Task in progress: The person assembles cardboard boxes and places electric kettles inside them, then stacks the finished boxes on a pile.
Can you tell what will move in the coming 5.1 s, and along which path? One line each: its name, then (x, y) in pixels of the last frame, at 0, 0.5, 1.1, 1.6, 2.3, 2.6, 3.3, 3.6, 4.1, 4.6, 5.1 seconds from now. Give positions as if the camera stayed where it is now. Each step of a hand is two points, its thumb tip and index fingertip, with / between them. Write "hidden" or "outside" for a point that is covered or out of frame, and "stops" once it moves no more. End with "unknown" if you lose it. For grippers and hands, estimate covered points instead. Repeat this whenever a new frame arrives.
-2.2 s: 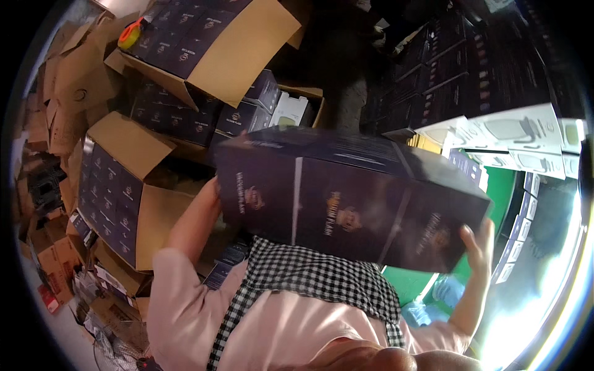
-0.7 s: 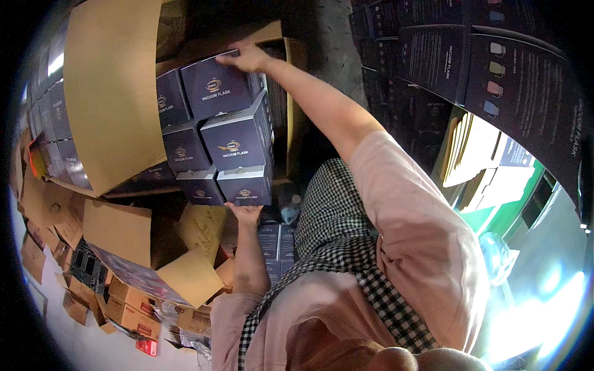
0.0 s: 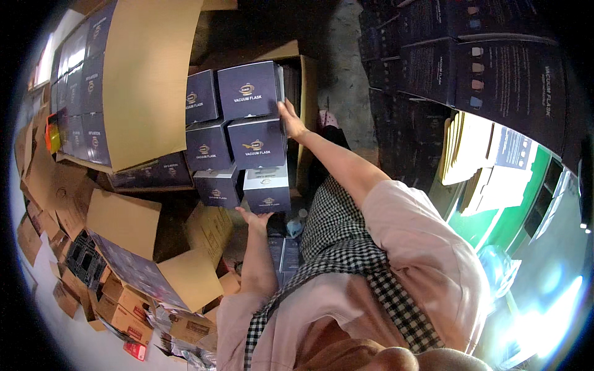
purple and white vacuum flask box: (497, 167) (497, 167) (497, 167) (508, 176) (502, 173) (508, 177) (512, 193) (524, 203) (509, 187) (508, 176) (521, 210)
left hand: (232, 207)/(253, 203) (238, 203)/(258, 194) (276, 166)/(273, 165) (364, 196)/(359, 180) (485, 127)/(491, 99) (474, 119)/(490, 108) (464, 150)/(467, 139) (436, 90)/(423, 67) (452, 158)/(457, 124) (491, 155)/(493, 120) (523, 207)/(538, 182)
right hand: (279, 104)/(288, 102) (291, 170)/(299, 165) (468, 207)/(474, 210) (480, 181)/(482, 195) (476, 194)/(473, 197) (484, 201)/(482, 204) (486, 209)/(489, 216) (497, 180)/(508, 178) (485, 200)/(483, 207) (485, 199)/(486, 200) (500, 204)/(491, 200)

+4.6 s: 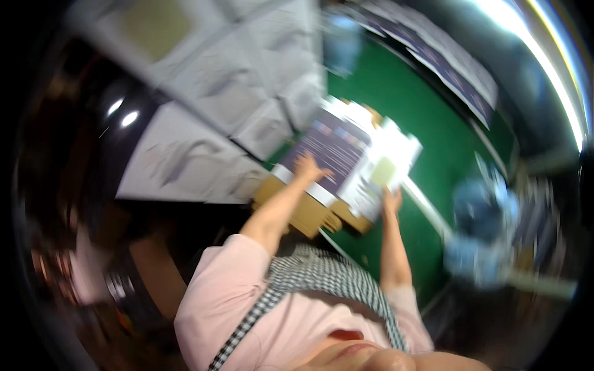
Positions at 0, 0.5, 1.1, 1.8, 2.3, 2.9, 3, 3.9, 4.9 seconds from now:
purple and white vacuum flask box: (351, 167) (366, 170) (421, 157) (471, 239) (419, 207) (414, 195) (410, 192) (451, 241) (446, 242)
left hand: (333, 174)/(312, 155) (349, 178)/(338, 149) (367, 198)/(370, 183) (500, 209)/(513, 207) (453, 162)/(455, 162) (426, 200)/(440, 157) (425, 193)/(433, 155) (444, 187)/(448, 166) (487, 181)/(489, 175)
right hand: (388, 189)/(398, 184) (398, 175)/(401, 179) (514, 183)/(506, 164) (515, 289)/(535, 252) (428, 232)/(448, 192) (452, 208)/(458, 200) (445, 206)/(442, 199) (449, 285)/(453, 277) (493, 220)/(494, 219)

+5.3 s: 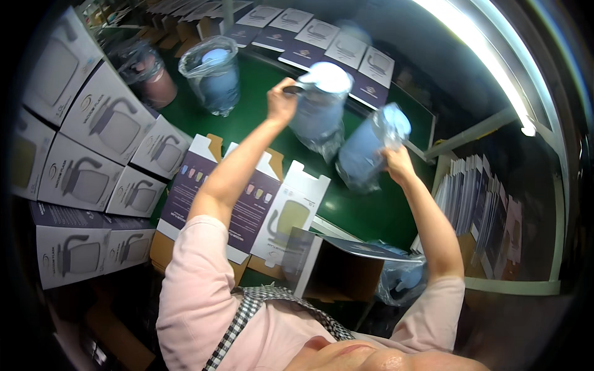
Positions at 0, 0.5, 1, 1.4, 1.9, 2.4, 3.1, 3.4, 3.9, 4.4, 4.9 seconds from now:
purple and white vacuum flask box: (334, 267) (334, 267) (334, 267) (359, 251) (333, 245) (327, 237) (324, 299) (326, 329) (319, 294) (333, 295) (344, 294)
blue flask in a plastic bag: (401, 276) (401, 276) (401, 276) (401, 276) (404, 265) (400, 353) (358, 287) (348, 298) (339, 310) (367, 314) (344, 300)
blue flask in a plastic bag: (320, 109) (240, 103) (260, 107) stops
blue flask in a plastic bag: (371, 148) (281, 113) (293, 113) (322, 163) stops
left hand: (295, 93)/(299, 88) (226, 108)/(221, 104) (231, 104)/(225, 93) (345, 280)/(353, 234) (309, 243)/(325, 216) (313, 247)/(320, 217) (312, 278)/(340, 255) (352, 304)/(380, 310) (324, 308)/(356, 323) (368, 316)/(384, 326) (344, 293)/(357, 292)
right hand: (383, 152)/(380, 148) (295, 121)/(303, 113) (308, 97)/(314, 79) (442, 205)/(454, 182) (385, 271)/(411, 274) (429, 361)/(447, 354) (363, 301)/(384, 294) (354, 316)/(390, 290) (343, 295)/(363, 277) (366, 301)/(378, 289) (353, 307)/(372, 295)

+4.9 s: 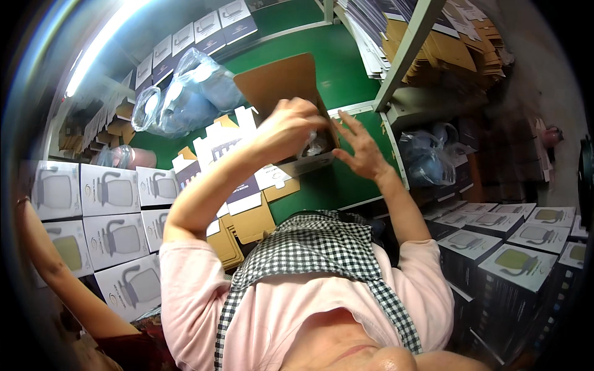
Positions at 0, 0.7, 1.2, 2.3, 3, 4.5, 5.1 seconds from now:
purple and white vacuum flask box: (297, 134) (296, 134) (297, 134) (299, 138) (301, 138) (368, 92) (368, 92)
purple and white vacuum flask box: (251, 172) (251, 172) (251, 172) (251, 172) (251, 172) (237, 150) (303, 146)
left hand: (304, 137)/(314, 128) (307, 148)/(298, 124) (289, 156)/(283, 138) (285, 128)/(269, 117) (287, 130)/(275, 118) (215, 207)/(210, 210) (280, 179)/(266, 132)
right hand: (334, 146)/(332, 120) (328, 111)/(321, 97) (327, 148)/(317, 120) (311, 163)/(306, 150) (311, 162)/(308, 154) (295, 108)/(299, 103) (315, 43)/(310, 50)

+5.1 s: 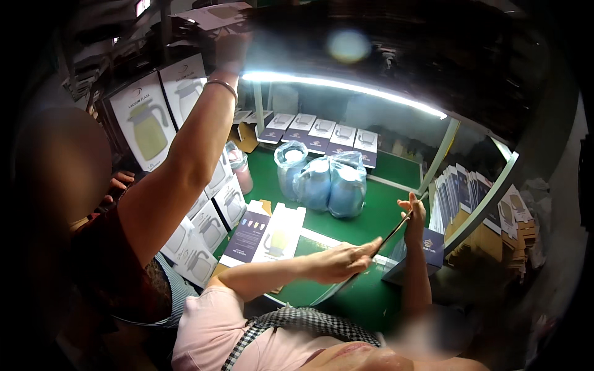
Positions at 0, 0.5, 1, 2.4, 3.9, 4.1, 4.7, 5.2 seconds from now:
purple and white vacuum flask box: (367, 258) (361, 262) (322, 268) (315, 249) (371, 253) (368, 251) (366, 265) (371, 247)
blue flask in a plastic bag: (347, 187) (347, 187) (347, 187) (347, 187) (351, 175) (334, 165) (383, 233) (368, 237)
left hand: (364, 255)/(368, 230) (320, 207)/(327, 217) (305, 217)/(309, 212) (301, 228)/(292, 216) (340, 177)/(337, 166) (296, 160)/(294, 144) (359, 250)/(364, 235) (354, 245)/(357, 225)
right hand: (413, 202)/(407, 204) (356, 233)/(380, 189) (331, 271)/(327, 239) (353, 248)/(350, 249) (356, 286)/(356, 275) (355, 281)/(354, 274) (354, 289)/(353, 284) (356, 247)/(366, 231)

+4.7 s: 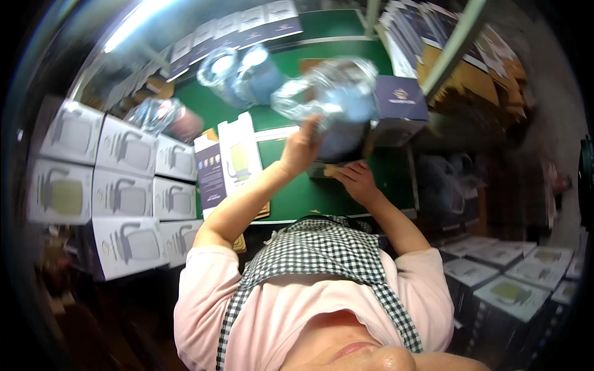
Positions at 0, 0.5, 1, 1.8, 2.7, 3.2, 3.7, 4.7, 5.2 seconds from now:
purple and white vacuum flask box: (339, 148) (337, 128) (335, 140) (329, 139) (331, 141) (332, 141) (412, 151) (410, 151) hidden
purple and white vacuum flask box: (227, 169) (227, 169) (227, 169) (227, 169) (227, 169) (227, 169) (227, 169) (228, 173) (224, 181)
blue flask in a plastic bag: (336, 109) (322, 120) hidden hidden hidden hidden hidden hidden hidden
left hand: (320, 135)/(318, 116) (313, 131)/(305, 106) (339, 146)/(326, 120) (310, 155)/(310, 139) (317, 129)/(311, 121) (320, 139)/(316, 129) (394, 173)/(386, 149) (247, 183)/(228, 181) (237, 180)/(213, 180)
right hand: (338, 181)/(335, 176) (317, 131)/(321, 108) (378, 99)/(353, 101) (331, 171)/(333, 136) (329, 166)/(327, 153) (349, 153)/(355, 144) (445, 163)/(443, 159) (278, 171)/(286, 164) (266, 158)/(269, 156)

